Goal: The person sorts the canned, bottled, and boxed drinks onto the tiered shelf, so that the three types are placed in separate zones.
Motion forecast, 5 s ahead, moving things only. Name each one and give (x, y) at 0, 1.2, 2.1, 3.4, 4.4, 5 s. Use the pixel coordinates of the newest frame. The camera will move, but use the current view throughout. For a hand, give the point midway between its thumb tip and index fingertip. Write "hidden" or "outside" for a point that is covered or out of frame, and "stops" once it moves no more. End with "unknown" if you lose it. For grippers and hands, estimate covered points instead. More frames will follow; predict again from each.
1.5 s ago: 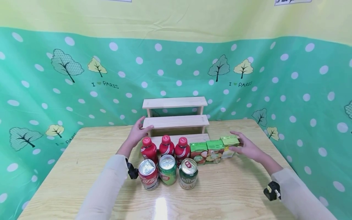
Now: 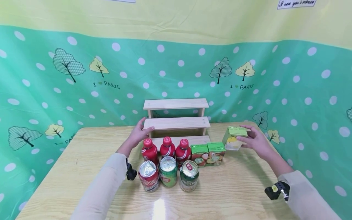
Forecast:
yellow pear juice box: (235, 138) (210, 106) (184, 99) (163, 96) (156, 97) (156, 96)
right hand: (237, 131) (212, 97) (185, 89) (163, 86) (157, 87) (157, 85)

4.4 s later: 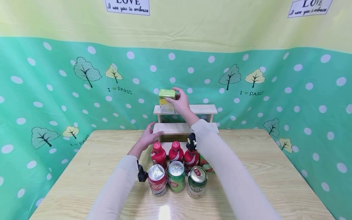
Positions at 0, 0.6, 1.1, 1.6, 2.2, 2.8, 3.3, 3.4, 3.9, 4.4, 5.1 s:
right hand: (167, 92) (167, 91) (169, 93) (169, 93) (171, 93) (181, 95) (192, 101) (194, 103) (208, 114) (217, 127) (222, 148)

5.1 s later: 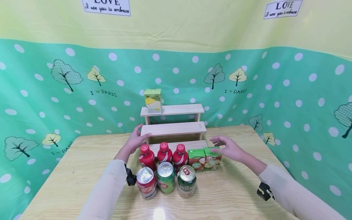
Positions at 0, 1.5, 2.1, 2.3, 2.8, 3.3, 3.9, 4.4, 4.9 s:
green mixed-fruit juice box: (212, 158) (215, 158) (213, 157) (213, 157) (216, 154) (217, 147) (218, 139) (215, 133) (210, 128)
right hand: (209, 146) (212, 154) (213, 154) (214, 154) (219, 148) (221, 142) (224, 134) (220, 126) (215, 120)

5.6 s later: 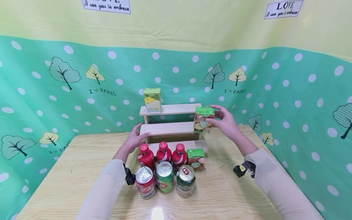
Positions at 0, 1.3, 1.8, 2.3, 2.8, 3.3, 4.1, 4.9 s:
green mixed-fruit juice box: (204, 120) (194, 111) (188, 107) (184, 104) (181, 100) (178, 100) (174, 100) (170, 100)
right hand: (206, 112) (196, 102) (190, 98) (186, 95) (182, 91) (180, 91) (176, 92) (172, 91)

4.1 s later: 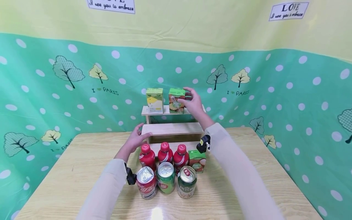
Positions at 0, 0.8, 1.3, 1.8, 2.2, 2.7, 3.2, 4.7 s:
right hand: (179, 92) (175, 91) (174, 91) (175, 93) (181, 98) (189, 110) (193, 122) (200, 158)

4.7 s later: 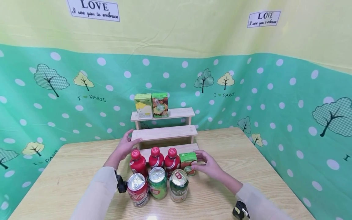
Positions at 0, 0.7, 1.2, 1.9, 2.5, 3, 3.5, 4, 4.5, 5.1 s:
green juice box with red apples: (189, 164) (188, 164) (192, 161) (198, 135) (194, 112) (189, 104) (184, 104) (179, 104) (178, 104) (176, 104)
right hand: (191, 160) (191, 160) (195, 157) (202, 129) (198, 106) (193, 97) (187, 96) (182, 97) stops

